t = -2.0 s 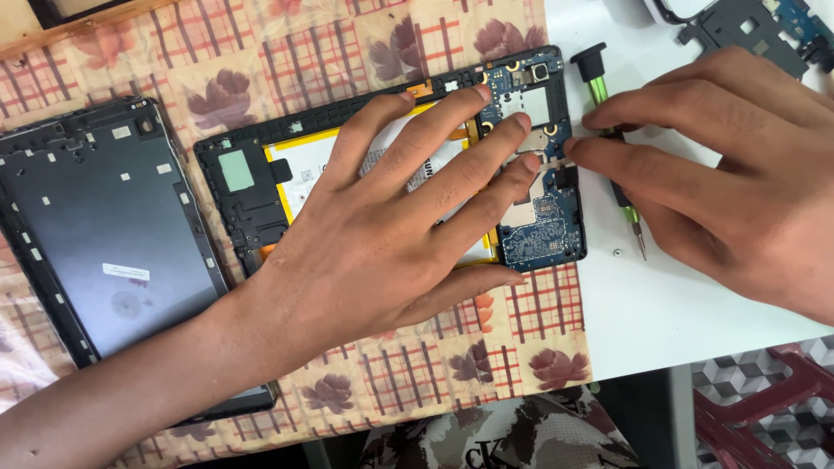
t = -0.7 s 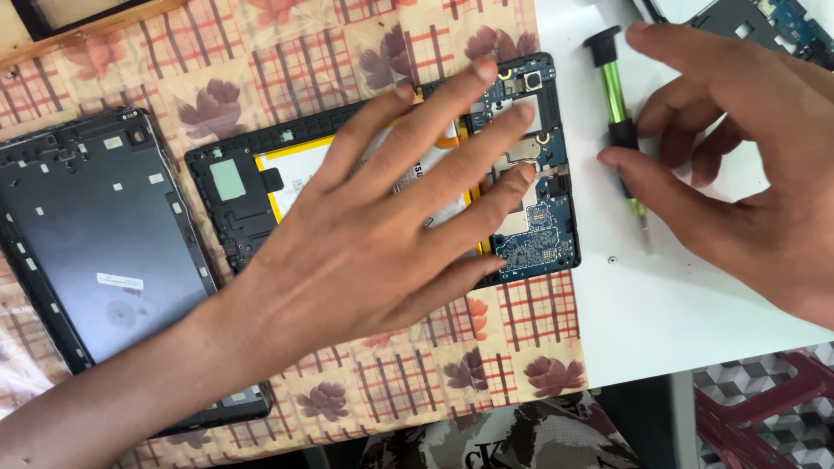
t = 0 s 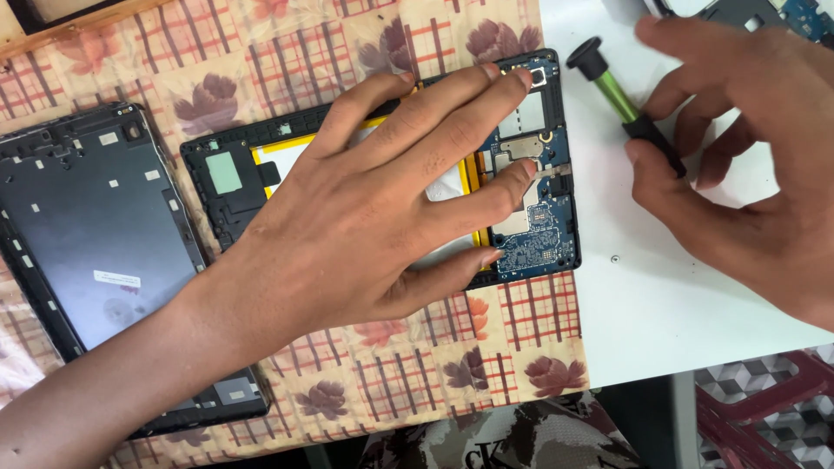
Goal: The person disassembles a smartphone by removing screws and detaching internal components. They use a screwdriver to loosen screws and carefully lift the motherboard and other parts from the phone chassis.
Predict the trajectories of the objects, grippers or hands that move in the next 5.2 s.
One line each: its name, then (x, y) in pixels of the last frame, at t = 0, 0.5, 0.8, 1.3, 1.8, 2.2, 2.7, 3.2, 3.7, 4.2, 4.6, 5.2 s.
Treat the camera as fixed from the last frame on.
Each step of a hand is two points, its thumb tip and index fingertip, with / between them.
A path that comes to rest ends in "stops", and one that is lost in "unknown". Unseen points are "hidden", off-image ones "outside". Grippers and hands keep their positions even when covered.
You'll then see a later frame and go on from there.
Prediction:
green and black screwdriver: (639, 125) (743, 125) (726, 175) (713, 184) (738, 171) (726, 160) (728, 171) (722, 176) (710, 169) (720, 114) (717, 117) (718, 136)
tiny screw: (615, 258) (615, 258) (615, 258) (614, 258) (582, 248) (569, 245) hidden hidden hidden hidden hidden hidden
left hand: (478, 257)/(514, 185) (484, 251)/(514, 188) (487, 254)/(518, 188) (492, 265)/(516, 184) (491, 265)/(521, 186) (502, 280)/(505, 191) (509, 291)/(538, 230) (497, 269)/(531, 246) (497, 290)/(536, 248) (495, 276)/(544, 240) (489, 261)/(542, 233) (488, 267)/(539, 234)
right hand: (651, 169)/(664, 43) (707, 154)/(712, 117) (678, 203)/(678, 168) (643, 213)/(636, 180) (716, 178)/(700, 142) (708, 161)/(693, 128) (711, 172)/(698, 142) (707, 184)/(690, 163) (696, 180)/(674, 152) (691, 112)/(681, 84) (719, 114)/(711, 76) (703, 145)/(714, 99)

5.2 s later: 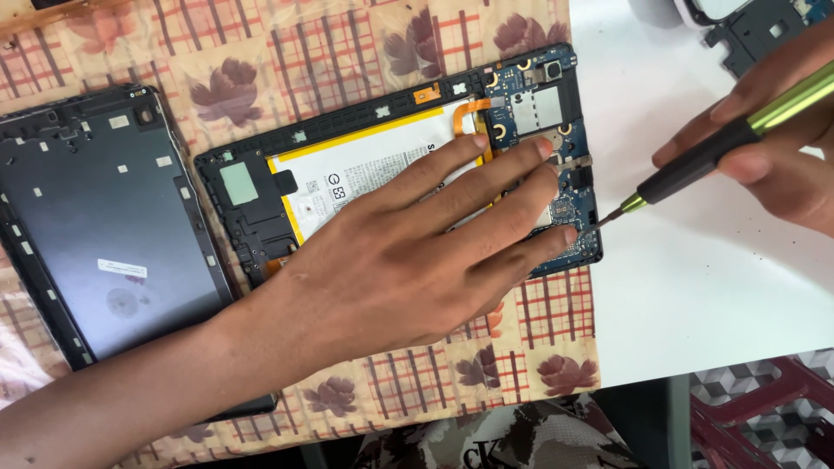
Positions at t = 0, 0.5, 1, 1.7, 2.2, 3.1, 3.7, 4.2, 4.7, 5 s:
green and black screwdriver: (727, 142) (745, 120) (662, 127) (653, 148) (653, 151) (680, 54) (661, 64) (641, 49) (657, 56) (650, 58)
tiny screw: hidden (619, 216) hidden hidden hidden (715, 238) stops
left hand: (500, 266)/(554, 234) (513, 258)/(560, 213) (476, 220)/(523, 168) (438, 186)/(475, 129) (454, 196)/(493, 128) (495, 224)/(523, 174) (488, 228)/(526, 170) (480, 212)/(513, 119) (481, 216)/(511, 117) (482, 212)/(510, 127)
right hand: (713, 151)/(725, 105) (715, 123)/(711, 99) (678, 166)/(611, 153) (644, 213)/(599, 174) (644, 214)/(598, 174) (682, 123)/(611, 72) (658, 107)/(554, 71) (649, 89)/(586, 59) (646, 93)/(586, 67) (629, 103)/(573, 76)

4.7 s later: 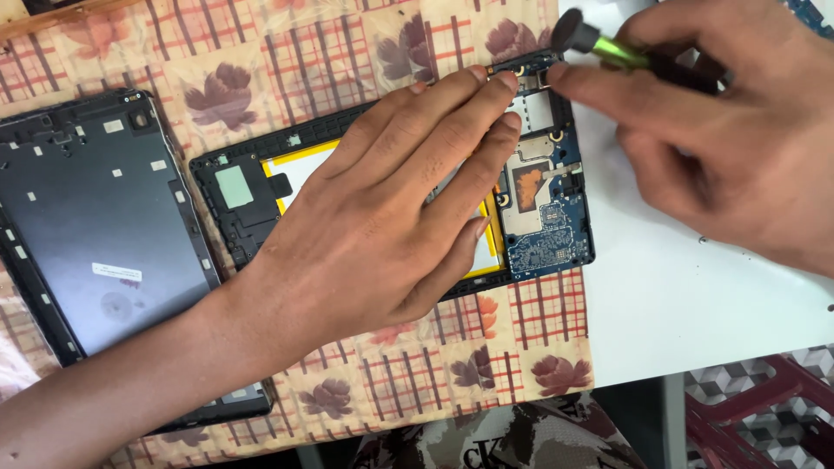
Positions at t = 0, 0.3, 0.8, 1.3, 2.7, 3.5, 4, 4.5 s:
green and black screwdriver: (645, 61) (638, 64) (626, 59) (633, 57) (630, 77) (631, 75) (635, 59) (612, 80)
left hand: (475, 219)/(502, 121) (475, 214)/(502, 131) (473, 222)/(505, 100) (475, 216)/(496, 96) (477, 253)/(479, 233) (485, 245)/(501, 231) (438, 166)/(465, 87) (457, 173)/(487, 120)
right hand: (635, 97)/(576, 72) (619, 107)/(563, 81) (618, 107)/(553, 79) (630, 97)/(575, 61) (609, 141)/(570, 76) (622, 129)/(572, 75) (608, 141)/(592, 97) (577, 190)/(587, 131)

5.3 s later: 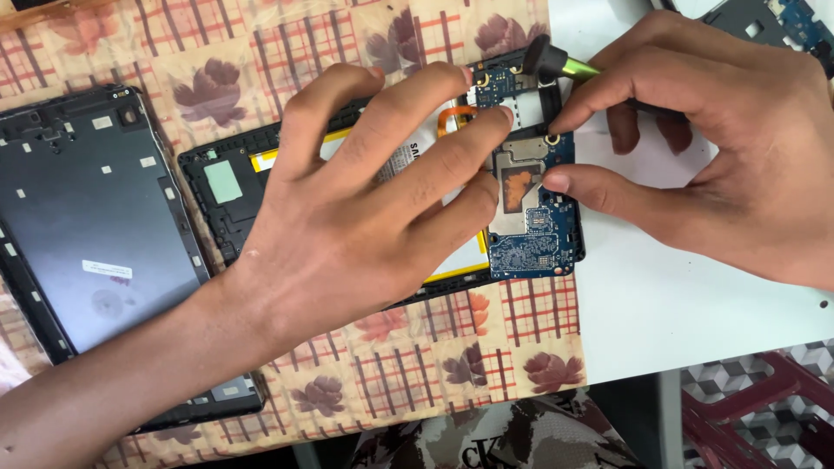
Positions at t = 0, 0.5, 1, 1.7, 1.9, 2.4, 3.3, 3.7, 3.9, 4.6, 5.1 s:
green and black screwdriver: (593, 74) (592, 74) (578, 77) (722, 207) (774, 255) (623, 224) (774, 113) (713, 73) (673, 68) (634, 86) (632, 107)
blue motherboard: (528, 176) (528, 176) (514, 184) (640, 160) (596, 190) (558, 162) (694, 37) (625, 85) (588, 93) (539, 120) (536, 142)
left hand: (457, 196)/(454, 193) (464, 182)/(468, 167) (454, 161)/(472, 162) (450, 156)/(492, 132) (453, 170)/(484, 147) (445, 178)/(461, 179) (446, 179)/(459, 179) (454, 185)/(473, 174) (456, 183)/(475, 172) (458, 190)/(474, 180) (439, 187)/(457, 185)
right hand: (567, 188)/(572, 132) (565, 190)/(572, 134) (558, 188)/(568, 136) (664, 175)/(685, 158) (635, 244)/(668, 240) (637, 240)/(662, 221) (742, 30)/(717, 59) (674, 77)/(680, 44) (640, 91)/(645, 52) (612, 120)/(591, 65) (604, 133)/(581, 96)

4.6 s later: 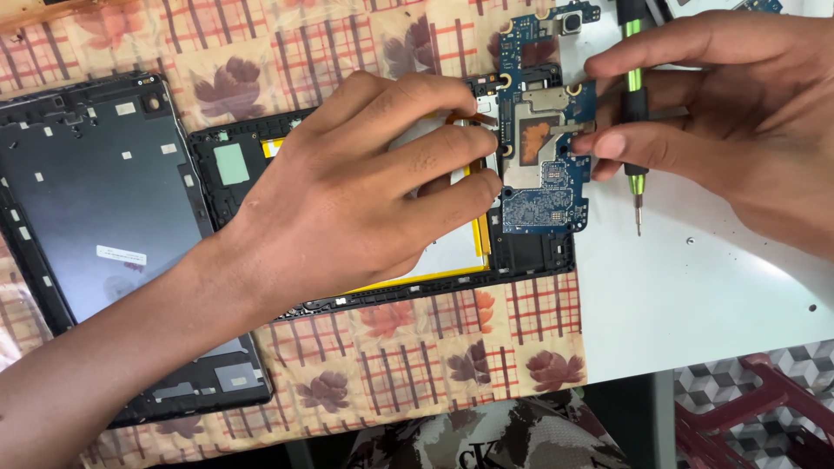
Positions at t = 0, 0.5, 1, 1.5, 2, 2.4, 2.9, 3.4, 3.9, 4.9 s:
green and black screwdriver: (635, 98) (632, 117) (622, 137) (620, 146) (619, 153) (635, 145) (612, 151) (621, 159) (618, 154) (606, 166)
blue motherboard: (545, 126) (540, 148) (540, 172) (544, 160) (540, 166) (542, 168) (530, 177) stops
left hand: (466, 192)/(482, 182) (447, 189)/(465, 187) (454, 196)/(473, 190) (443, 186)/(467, 196) (453, 187)/(461, 199) (453, 178)/(469, 191) (447, 200)/(468, 184) (448, 202)/(469, 186) (460, 198)/(462, 191) (434, 222)/(449, 192)
right hand: (613, 129)/(594, 77) (605, 141)/(583, 105) (597, 174)/(572, 142) (579, 258)/(567, 114) (591, 264)/(564, 132) (583, 275)/(572, 132) (567, 282)/(569, 153) (572, 278)/(563, 157) (571, 284)/(565, 153) (560, 272)/(565, 163)

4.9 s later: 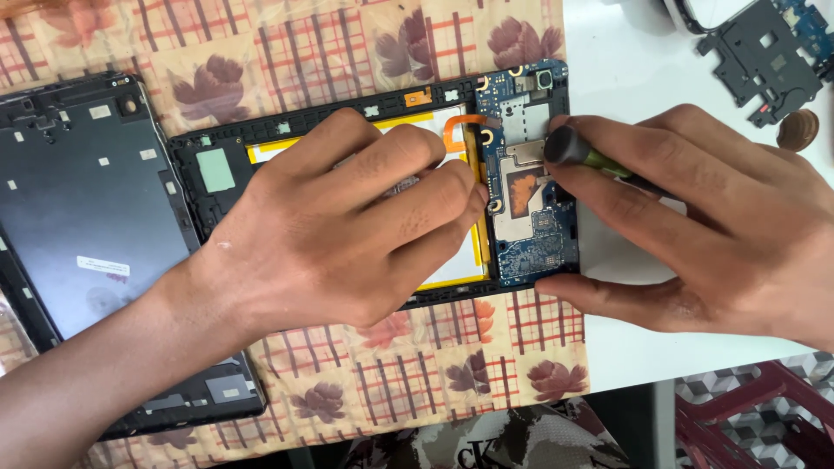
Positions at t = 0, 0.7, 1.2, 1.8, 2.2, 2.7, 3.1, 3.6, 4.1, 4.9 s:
green and black screwdriver: (612, 167) (601, 163) (598, 169) (598, 173) (643, 136) (758, 119) (698, 168) (723, 199) (643, 243) (685, 214)
left hand: (431, 227)/(446, 196) (448, 240)/(500, 201) (445, 247)/(486, 219) (475, 254)/(488, 218) (492, 276)/(512, 226) (494, 253)/(497, 245) (507, 263)/(516, 244) (499, 271)/(511, 241) (506, 270)/(515, 238) (513, 244)/(517, 220)
right hand: (562, 276)/(570, 164) (565, 282)/(564, 171) (580, 279)/(572, 187) (595, 269)/(589, 199) (634, 176)/(586, 146) (726, 133)/(688, 103) (655, 174)/(661, 82) (624, 207)/(623, 141) (644, 232)/(584, 178) (615, 212)/(599, 184)

